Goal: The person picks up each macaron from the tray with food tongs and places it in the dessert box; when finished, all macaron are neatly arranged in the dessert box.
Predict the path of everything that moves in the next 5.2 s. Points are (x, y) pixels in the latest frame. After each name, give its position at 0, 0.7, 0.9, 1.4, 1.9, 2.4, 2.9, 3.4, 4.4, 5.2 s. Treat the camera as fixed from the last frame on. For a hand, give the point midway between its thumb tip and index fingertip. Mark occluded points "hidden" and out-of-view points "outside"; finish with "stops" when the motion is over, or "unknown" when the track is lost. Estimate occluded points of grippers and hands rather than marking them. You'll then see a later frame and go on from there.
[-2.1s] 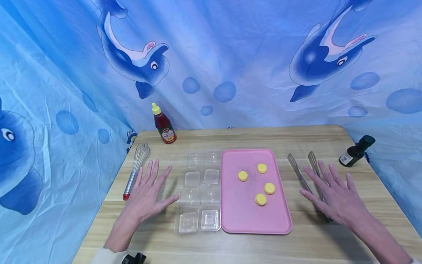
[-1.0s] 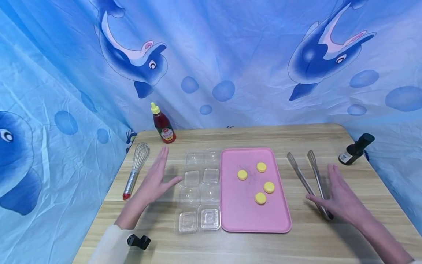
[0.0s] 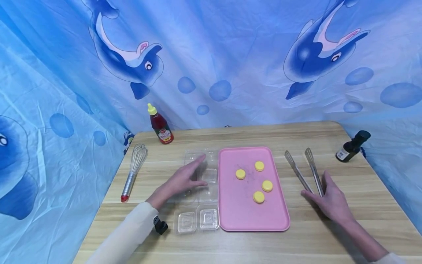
metal food tongs: (309, 182) (309, 182) (308, 181) (303, 173) (283, 174) (280, 176) (279, 175) (268, 164) (228, 173) (230, 173)
yellow macaron: (259, 166) (259, 166) (259, 166) (259, 166) (259, 166) (259, 166) (259, 165) (246, 156) (208, 173) (211, 175)
right hand: (312, 183) (312, 179) (312, 179) (306, 178) (290, 181) (286, 184) (287, 184) (275, 172) (233, 178) (234, 177)

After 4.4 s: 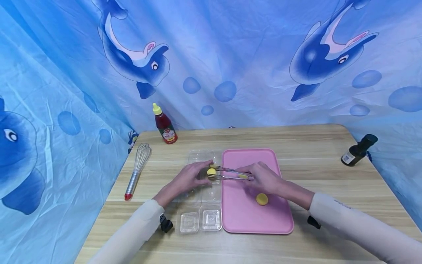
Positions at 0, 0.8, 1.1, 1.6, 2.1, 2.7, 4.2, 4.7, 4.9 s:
metal food tongs: (232, 174) (233, 174) (242, 169) (257, 170) (264, 178) (266, 180) (242, 164) (218, 172) (214, 173)
yellow macaron: (243, 176) (243, 176) (243, 176) (243, 176) (243, 176) (243, 176) (220, 163) (198, 173) (194, 174)
left hand: (209, 173) (209, 173) (209, 174) (204, 171) (188, 171) (187, 175) (188, 176) unknown
right hand: (237, 179) (238, 178) (246, 175) (264, 176) (270, 183) (272, 185) (245, 170) (221, 174) (216, 175)

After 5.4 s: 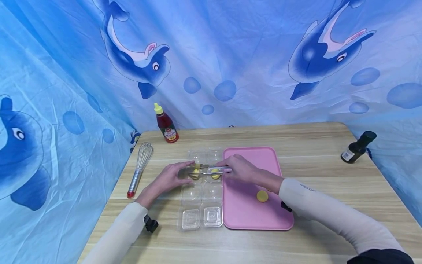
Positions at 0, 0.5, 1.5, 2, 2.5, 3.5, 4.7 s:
metal food tongs: (212, 171) (209, 172) (245, 172) (281, 180) (295, 186) (297, 188) (244, 212)
yellow macaron: (271, 186) (271, 186) (271, 186) (271, 186) (271, 186) (271, 184) (218, 213)
left hand: (189, 173) (189, 174) (190, 174) (195, 178) (208, 207) (209, 218) (209, 217)
right hand: (216, 172) (214, 173) (250, 175) (288, 184) (301, 190) (305, 194) (249, 215)

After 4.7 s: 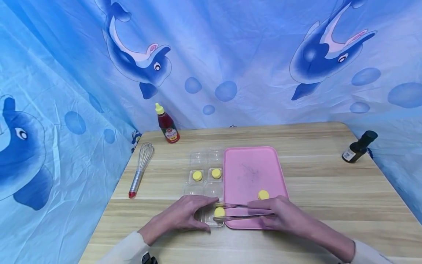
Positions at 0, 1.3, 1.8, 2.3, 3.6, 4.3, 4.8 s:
metal food tongs: (245, 212) (237, 212) (251, 205) (269, 197) (289, 199) (287, 198) (273, 199)
yellow macaron: (263, 195) (263, 195) (263, 195) (263, 195) (263, 195) (262, 196) (248, 198)
left hand: (211, 217) (210, 217) (211, 217) (210, 216) (188, 218) stops
right hand: (250, 215) (244, 213) (259, 208) (277, 202) (295, 203) (293, 204) (279, 204)

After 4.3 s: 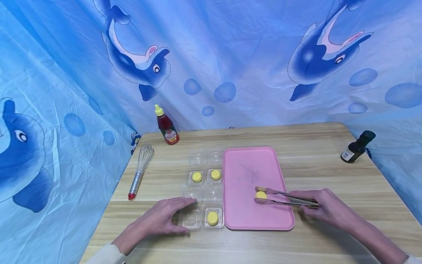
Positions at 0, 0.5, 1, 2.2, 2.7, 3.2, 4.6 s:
metal food tongs: (286, 198) (272, 199) (239, 207) (210, 212) (209, 211) (216, 209) (308, 169)
yellow macaron: (261, 196) (247, 198) (215, 210) (190, 218) stops
left hand: (188, 219) (188, 219) (188, 219) (189, 219) (188, 219) (188, 218) (185, 210)
right hand: (292, 204) (278, 204) (247, 208) (214, 213) (213, 213) (221, 212) (313, 175)

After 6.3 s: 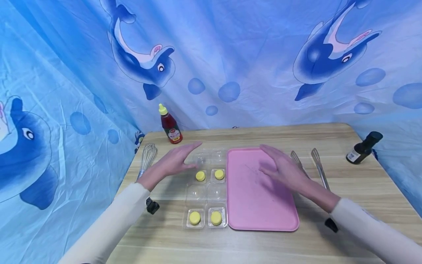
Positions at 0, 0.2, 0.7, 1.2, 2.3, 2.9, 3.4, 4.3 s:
left hand: (196, 155) (201, 152) (207, 154) (209, 154) (211, 150) (210, 151) (213, 154) (210, 160)
right hand: (259, 158) (244, 153) (227, 154) (224, 155) (223, 149) (223, 147) (225, 152) (224, 164)

